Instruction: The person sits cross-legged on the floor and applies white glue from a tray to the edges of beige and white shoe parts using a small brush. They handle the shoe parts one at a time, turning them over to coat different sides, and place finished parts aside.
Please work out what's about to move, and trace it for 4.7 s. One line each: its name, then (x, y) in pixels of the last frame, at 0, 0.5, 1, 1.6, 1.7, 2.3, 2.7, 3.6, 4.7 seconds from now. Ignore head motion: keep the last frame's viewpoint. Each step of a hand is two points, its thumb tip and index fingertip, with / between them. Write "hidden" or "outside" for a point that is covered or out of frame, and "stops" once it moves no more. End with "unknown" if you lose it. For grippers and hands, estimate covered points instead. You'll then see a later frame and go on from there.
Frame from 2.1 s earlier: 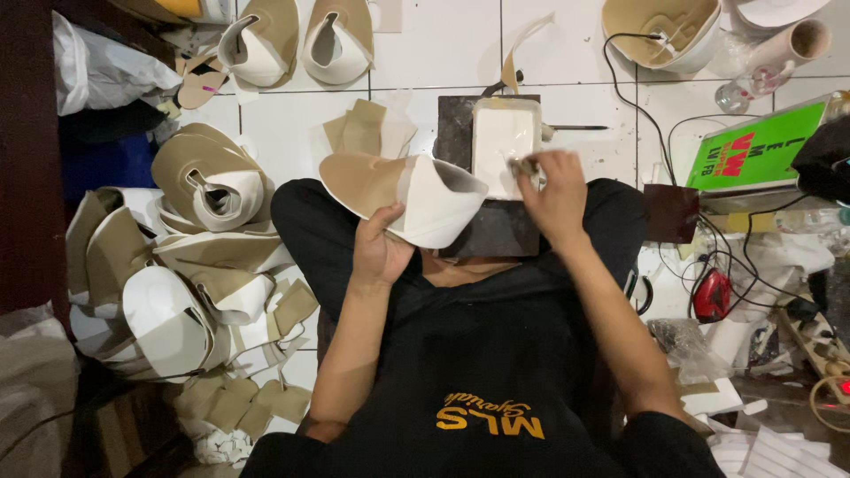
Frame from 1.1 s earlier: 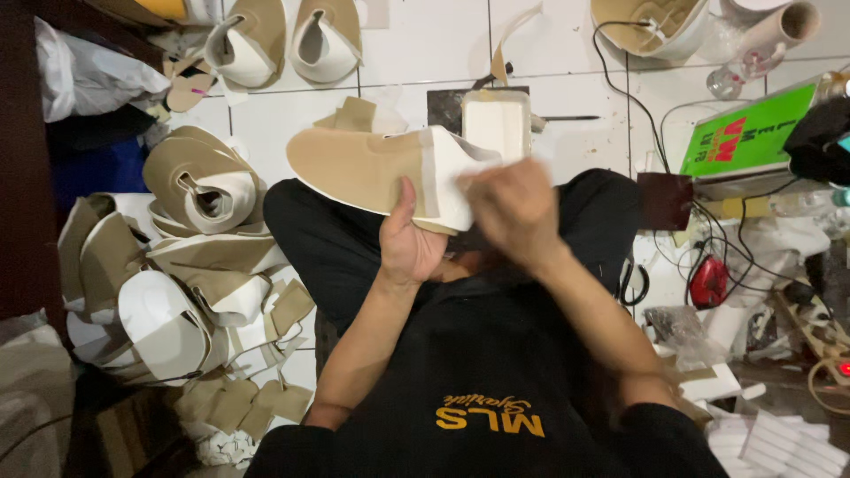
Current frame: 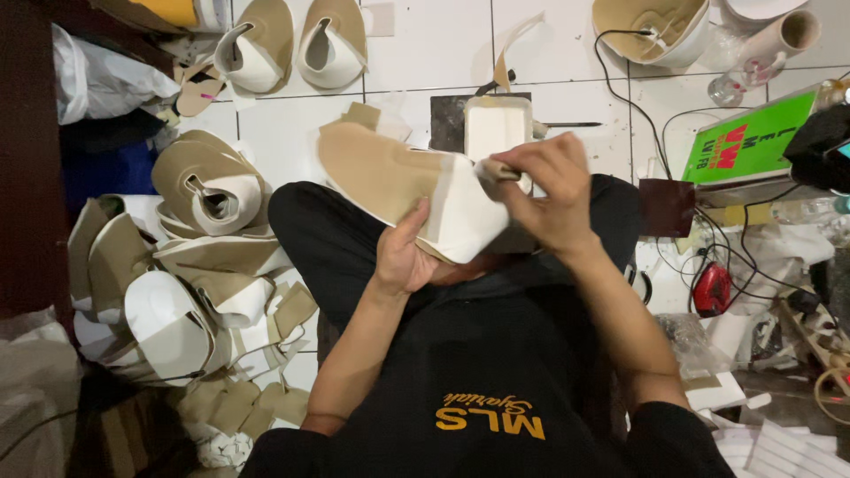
beige and white shoe upper: (412, 190) (434, 200) (425, 202) (417, 193) (420, 197) (433, 204) (423, 197) (390, 207) (419, 168)
small folded foam glue applicator: (497, 171) (463, 183) (460, 233) (470, 226) (470, 212) (481, 216) (476, 212) (505, 137) (542, 155)
left hand: (420, 210)/(436, 188) (441, 235)/(449, 175) (426, 223)/(435, 201) (421, 212)/(422, 188) (427, 215)/(427, 188) (438, 229)/(434, 204) (445, 236)/(444, 212) (367, 214)/(368, 182) (419, 183)/(416, 151)
right hand: (493, 178)/(493, 168) (463, 195)/(461, 183) (473, 231)/(456, 238) (484, 229)/(472, 228) (486, 215)/(468, 213) (496, 219)/(480, 223) (487, 222)/(485, 225) (510, 152)/(506, 139) (539, 168)/(547, 154)

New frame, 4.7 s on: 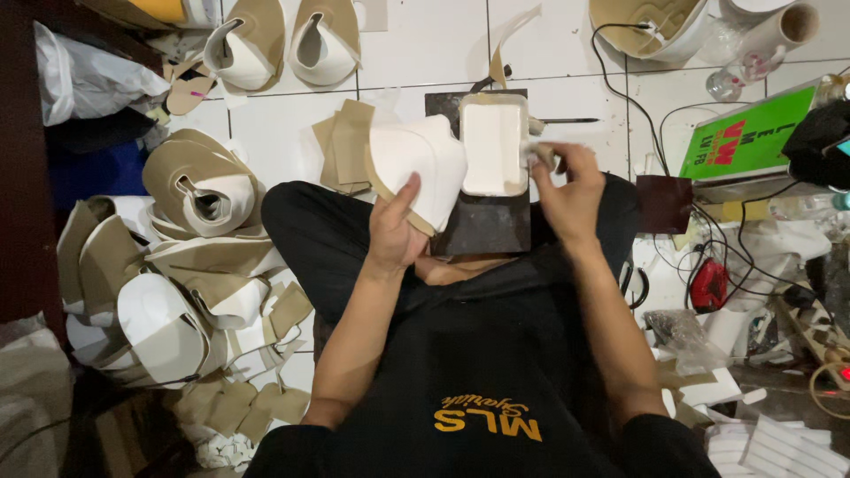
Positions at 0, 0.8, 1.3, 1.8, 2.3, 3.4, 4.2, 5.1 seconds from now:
beige and white shoe upper: (414, 170) (438, 184) (433, 187) (441, 205) (428, 193) (427, 180) (422, 182) (436, 256)
small folded foam glue applicator: (539, 157) (479, 192) (477, 199) (495, 198) (500, 203) (539, 153) (507, 183) (452, 199)
left hand: (414, 186)/(411, 152) (407, 179)/(447, 156) (399, 173)/(446, 141) (419, 206)/(450, 168) (471, 234)/(474, 211) (414, 207)/(421, 170) (400, 190)/(406, 170) (443, 219)/(466, 224)
right hand: (536, 170)/(544, 156) (485, 201)/(481, 196) (481, 225)/(486, 210) (486, 193)/(492, 201) (480, 211)/(500, 197) (533, 159)/(543, 146) (505, 200)/(511, 184) (464, 198)/(455, 196)

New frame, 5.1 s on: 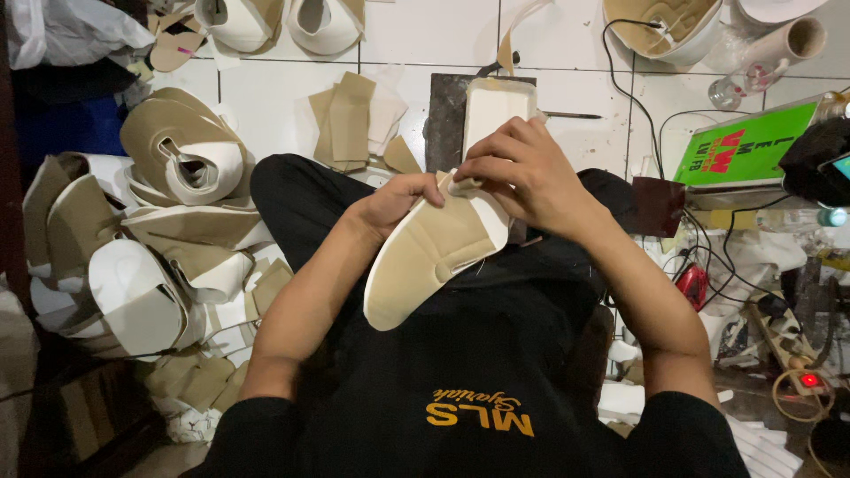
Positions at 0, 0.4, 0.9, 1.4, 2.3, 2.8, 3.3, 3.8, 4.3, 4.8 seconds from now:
beige and white shoe upper: (436, 242) (428, 243) (435, 242) (429, 238) (464, 205) (471, 199) (461, 208) (462, 218) (468, 212) (464, 202)
small folded foam glue applicator: (461, 185) (454, 187) (470, 202) (487, 220) (504, 204) (471, 213) (499, 207) (514, 214) (518, 183) (505, 194)
left hand: (446, 205)/(468, 212) (455, 201)/(477, 210) (446, 199)/(472, 201) (424, 185)/(442, 185) (440, 218)/(449, 190) (465, 228)/(486, 206) (445, 225)/(455, 193) (433, 218)/(445, 189) (457, 238)/(467, 203) (456, 242)/(466, 208)
right hand: (473, 185)/(465, 182) (474, 201)/(471, 197) (480, 208)/(476, 204) (505, 236)/(498, 232) (511, 209)/(509, 203) (486, 218)/(477, 212) (507, 211)/(502, 209) (526, 218)/(516, 217) (524, 192)/(520, 184) (508, 193)/(502, 197)

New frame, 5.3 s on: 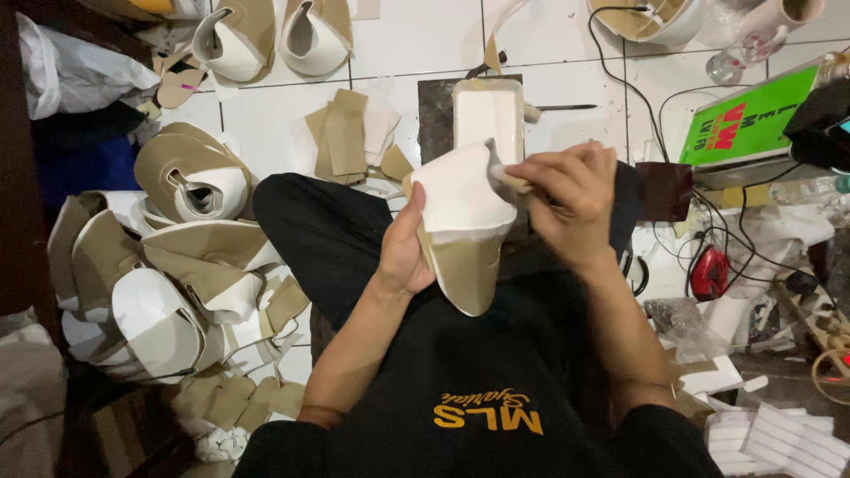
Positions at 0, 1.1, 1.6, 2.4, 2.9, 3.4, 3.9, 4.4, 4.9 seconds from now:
beige and white shoe upper: (461, 223) (456, 201) (437, 198) (433, 209) (421, 197) (390, 136) outside (400, 5) (384, 6)
small folded foam glue applicator: (509, 178) (466, 225) (469, 209) (480, 191) (491, 183) (537, 138) (542, 151) (540, 149) (523, 156)
left hand: (424, 188)/(468, 185) (426, 194)/(460, 179) (430, 215)/(432, 178) (429, 240)/(430, 193) (448, 226)/(440, 188) (381, 139)/(369, 111) (405, 40)/(397, 37) (394, 58)/(402, 53) (388, 56)/(386, 37)
right hand: (522, 184)/(508, 181) (475, 234)/(465, 226) (475, 212)/(476, 214) (476, 197)/(480, 190) (480, 190)/(490, 179) (532, 145)/(541, 139) (540, 159)/(542, 160) (536, 156)/(537, 154) (519, 163)/(523, 157)

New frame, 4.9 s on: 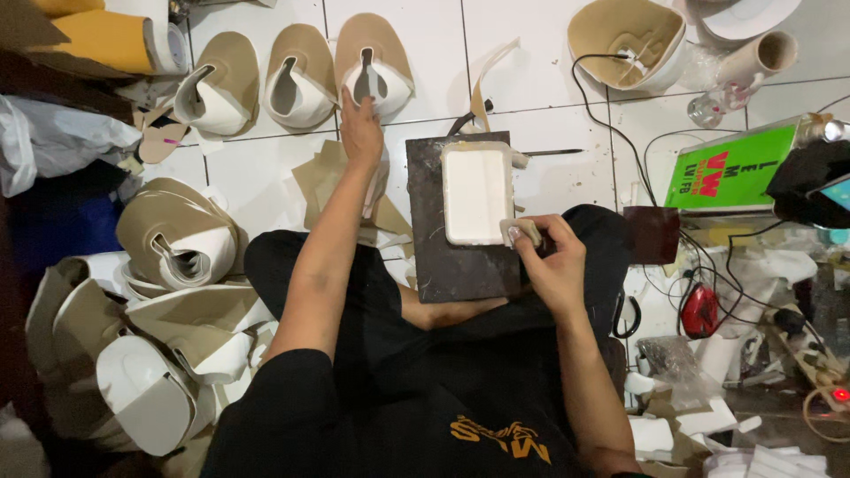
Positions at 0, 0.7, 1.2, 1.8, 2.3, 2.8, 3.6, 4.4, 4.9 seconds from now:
beige and white shoe upper: (373, 66) (370, 122) stops
small folded foam glue applicator: (521, 232) (496, 229) (513, 242) (498, 244) (504, 242) (520, 251) (501, 297) (459, 300) (465, 273)
beige and white shoe upper: (194, 312) (194, 312) (183, 319) (244, 319) (286, 332) (295, 341) (348, 297) (393, 272) (363, 281)
left hand: (379, 115)/(377, 98) (256, 350)/(229, 358) (212, 299)/(159, 346) (212, 322)/(221, 308) (254, 345)/(226, 350) (258, 331)/(284, 316) (377, 339)/(361, 294) (394, 297)/(412, 280) (385, 294)/(301, 277)
right hand: (516, 239)/(520, 233) (500, 240)/(504, 228) (516, 253)/(522, 240) (504, 253)/(508, 243) (507, 251)/(512, 240) (527, 260)/(534, 251) (524, 301)/(496, 287) (462, 305)/(455, 289) (473, 273)/(471, 269)

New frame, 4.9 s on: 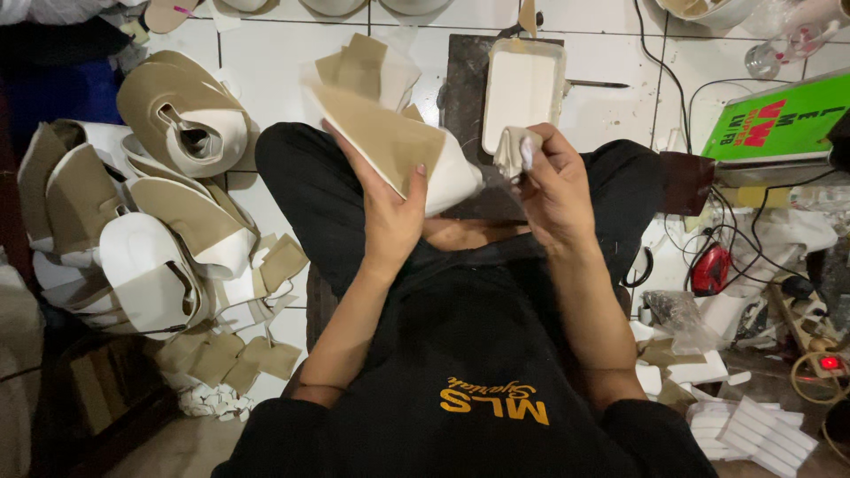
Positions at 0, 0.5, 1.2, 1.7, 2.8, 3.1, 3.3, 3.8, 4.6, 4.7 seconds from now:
small folded foam glue applicator: (515, 151) (499, 136) (477, 173) (493, 170) (485, 178) (483, 184) (484, 181) (488, 178) (531, 152) (608, 106)
beige and white shoe upper: (398, 153) (417, 147) (437, 136) (443, 130) (438, 130) (439, 136) (441, 126) (446, 124) (442, 134) (414, 127)
left hand: (419, 174)/(335, 132) (421, 172)/(426, 150) (475, 198)/(461, 173) (480, 195)/(467, 181) (486, 204)/(472, 193) (488, 206)/(463, 185) (491, 203)/(472, 186) (492, 206)/(471, 183) (464, 179)/(438, 148) (434, 171)/(354, 125)
right hand: (526, 150)/(521, 150) (545, 132)/(513, 125) (486, 200)/(501, 171) (513, 185)/(514, 180) (490, 200)/(501, 179) (494, 196)/(491, 188) (496, 197)/(498, 182) (502, 194)/(514, 170) (552, 158)/(549, 143) (624, 109)/(622, 101)

